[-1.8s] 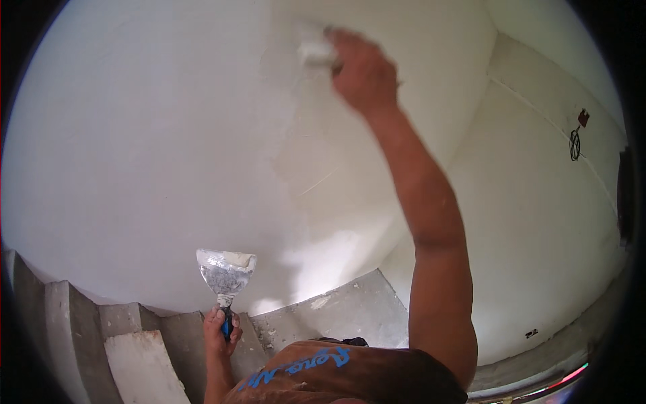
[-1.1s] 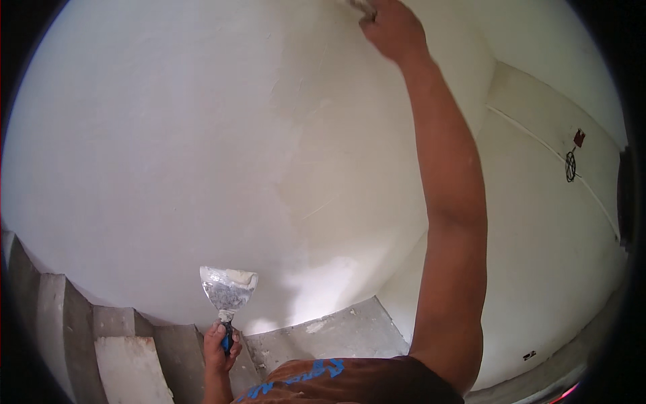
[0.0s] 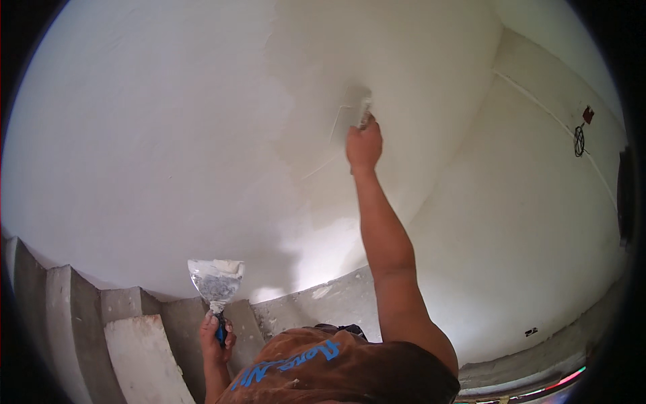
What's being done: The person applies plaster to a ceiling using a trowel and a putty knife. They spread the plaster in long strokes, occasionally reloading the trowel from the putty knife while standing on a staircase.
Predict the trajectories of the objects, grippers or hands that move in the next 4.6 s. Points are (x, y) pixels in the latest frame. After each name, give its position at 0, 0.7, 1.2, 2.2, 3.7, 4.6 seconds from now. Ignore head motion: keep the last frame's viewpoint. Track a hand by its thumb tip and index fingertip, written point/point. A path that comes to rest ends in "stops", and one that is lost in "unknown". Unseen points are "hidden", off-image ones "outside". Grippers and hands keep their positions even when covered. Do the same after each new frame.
rectangular plastering trowel: (364, 111) (373, 133) (250, 223) (286, 254) outside (248, 72)
blue-handled putty knife: (217, 292) (204, 299) (199, 293) (238, 270) stops
left hand: (213, 317)/(218, 312) (203, 326)/(208, 320) (193, 320)/(199, 316) (230, 297)/(240, 290) (235, 296)/(241, 292) (236, 298)/(242, 294)
right hand: (355, 127)/(366, 114) (375, 149)/(375, 128) (251, 241)/(251, 217) (304, 254)/(286, 241) outside (247, 78)/(234, 64)

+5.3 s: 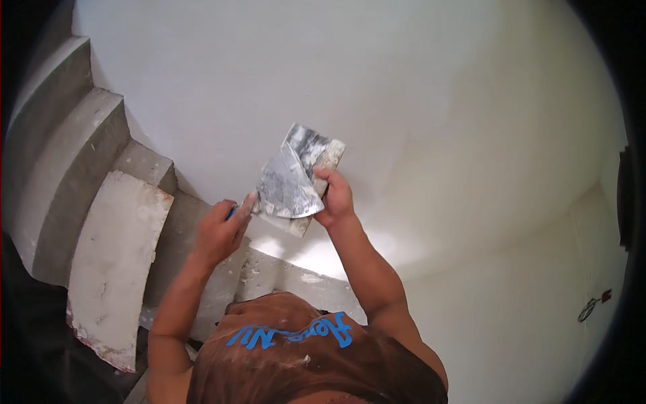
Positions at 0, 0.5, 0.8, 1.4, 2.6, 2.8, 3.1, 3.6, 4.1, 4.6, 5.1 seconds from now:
rectangular plastering trowel: (310, 172) outside (385, 0) (313, 37) (319, 75) (318, 52) (341, 137) (290, 186) (330, 236) (307, 215) (192, 29)
blue-handled putty knife: (275, 192) (212, 168) (233, 189) (215, 190) (226, 213) (241, 209) (237, 209) (237, 212) (165, 79) (181, 144) (225, 290)
left hand: (246, 219)/(251, 194) (217, 197)/(210, 179) (232, 218)/(230, 208) (220, 221)/(220, 214) (229, 239)/(231, 233) (238, 236)/(242, 234) (232, 234)/(237, 232) (219, 243)/(231, 240) (168, 99)/(162, 100) (202, 173)/(185, 163) (245, 303)/(234, 298)
right hand: (319, 166)/(303, 154) (415, 3)/outside outside (301, 68)/(286, 55) (300, 96)/(292, 88) (305, 82)/(298, 73) (332, 156)/(320, 145) (305, 200)/(285, 182) (339, 246)/(329, 234) (321, 222)/(305, 215) (172, 54)/(176, 53)

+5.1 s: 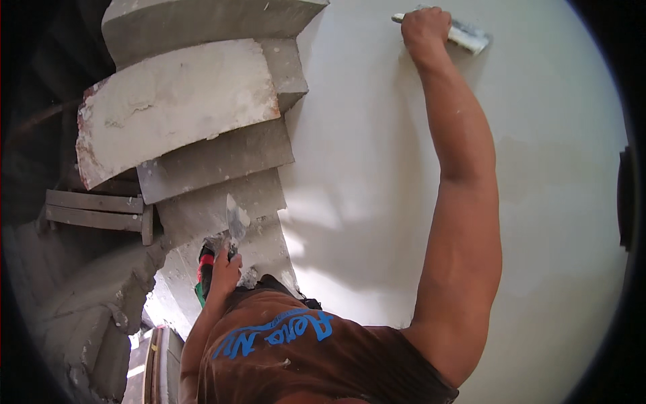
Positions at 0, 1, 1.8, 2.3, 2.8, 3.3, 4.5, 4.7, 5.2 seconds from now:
rectangular plastering trowel: (450, 30) (447, 115) (392, 119) (360, 150) (362, 158) (434, 51) (443, 188) (393, 232) (381, 304)
blue-handled putty knife: (235, 227) (234, 207) (234, 206) (215, 226) (225, 230) (233, 219) (251, 226) (259, 213) (350, 283)
left hand: (239, 254)/(235, 240) (235, 241)/(228, 222) (236, 240)/(228, 221) (222, 259)/(213, 242) (227, 262)/(219, 243) (233, 249)/(228, 233) (243, 251)/(247, 238) (239, 234)/(245, 227) (315, 293)/(318, 290)
right hand: (418, 26)/(419, 29) (422, 115)/(425, 117) (373, 140)/(375, 142) (345, 172)/(349, 172) (337, 169)/(340, 168) (405, 61)/(409, 63) (420, 177)/(425, 173) (381, 232)/(380, 217) (368, 309)/(376, 300)

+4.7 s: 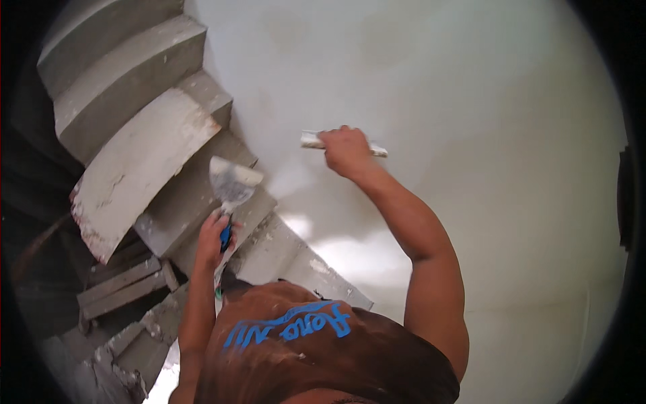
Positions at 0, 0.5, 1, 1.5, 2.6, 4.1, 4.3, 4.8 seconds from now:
rectangular plastering trowel: (341, 143) (370, 206) (366, 222) (563, 194) (538, 130) (560, 97) (479, 150) hidden
blue-handled putty knife: (232, 194) (317, 194) (331, 197) (308, 191) (303, 177) (324, 153) (332, 153) (328, 158)
left hand: (225, 217)/(229, 212) (288, 212)/(296, 215) (296, 203)/(316, 190) (285, 201)/(292, 189) (282, 186)/(277, 192) (298, 157)/(302, 169) (300, 160)/(298, 175) (304, 169)/(309, 181)
right hand: (329, 149)/(323, 140) (362, 218)/(360, 203) (383, 230)/(378, 214) (553, 195)/(562, 194) (526, 145)/(540, 134) (562, 120)/(568, 103) (470, 156)/(474, 132) unknown

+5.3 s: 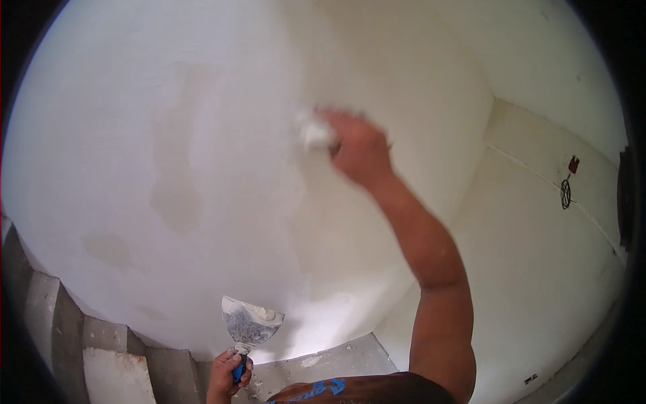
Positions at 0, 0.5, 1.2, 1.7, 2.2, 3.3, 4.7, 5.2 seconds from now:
rectangular plastering trowel: (331, 130) (289, 214) (290, 213) outside (323, 163) (305, 114) (310, 265) (296, 273)
blue-handled putty knife: (248, 332) (219, 243) (213, 250) (238, 300) (259, 293) (224, 299) (238, 296) (239, 293)
left hand: (237, 354)/(242, 357) (203, 275)/(218, 283) (197, 286)/(192, 260) (235, 332)/(228, 314) (254, 318)/(254, 307) (224, 326)/(234, 327) (226, 319)/(235, 326) (239, 324)/(241, 314)
right hand: (337, 136)/(320, 114) (291, 223)/(275, 209) (322, 197)/(304, 173) (359, 1)/outside (322, 171)/(304, 150) (305, 124)/(295, 107) (314, 281)/(307, 257) (303, 274)/(294, 265)

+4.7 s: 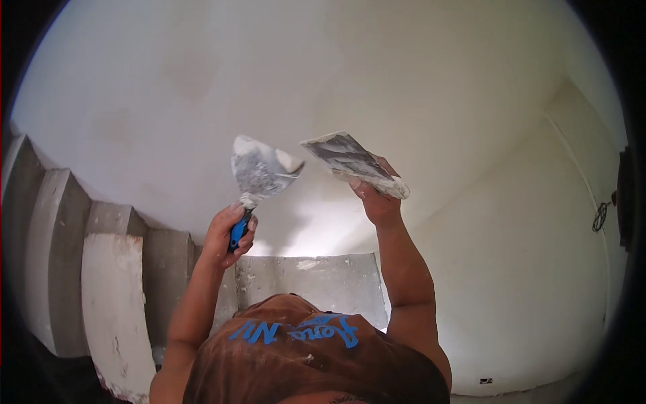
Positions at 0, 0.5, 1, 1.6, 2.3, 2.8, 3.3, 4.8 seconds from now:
rectangular plastering trowel: (353, 164) (328, 172) (387, 54) (364, 84) (334, 126) (314, 127) hidden (319, 159)
blue-handled putty knife: (258, 182) (261, 177) (244, 181) (247, 196) (254, 178) (255, 176) (243, 195) (231, 195)
left hand: (238, 207)/(246, 217) (252, 214)/(257, 203) (236, 210)/(231, 189) (241, 225)/(237, 213) (243, 201)/(250, 212) (234, 212)/(250, 217) (226, 229)/(242, 226) (217, 218)/(226, 226)
right hand: (352, 183)/(352, 153) (336, 175)/(328, 162) (403, 59)/(399, 47) outside (336, 145)/(319, 119) (336, 136)/(316, 116) outside (323, 179)/(322, 155)

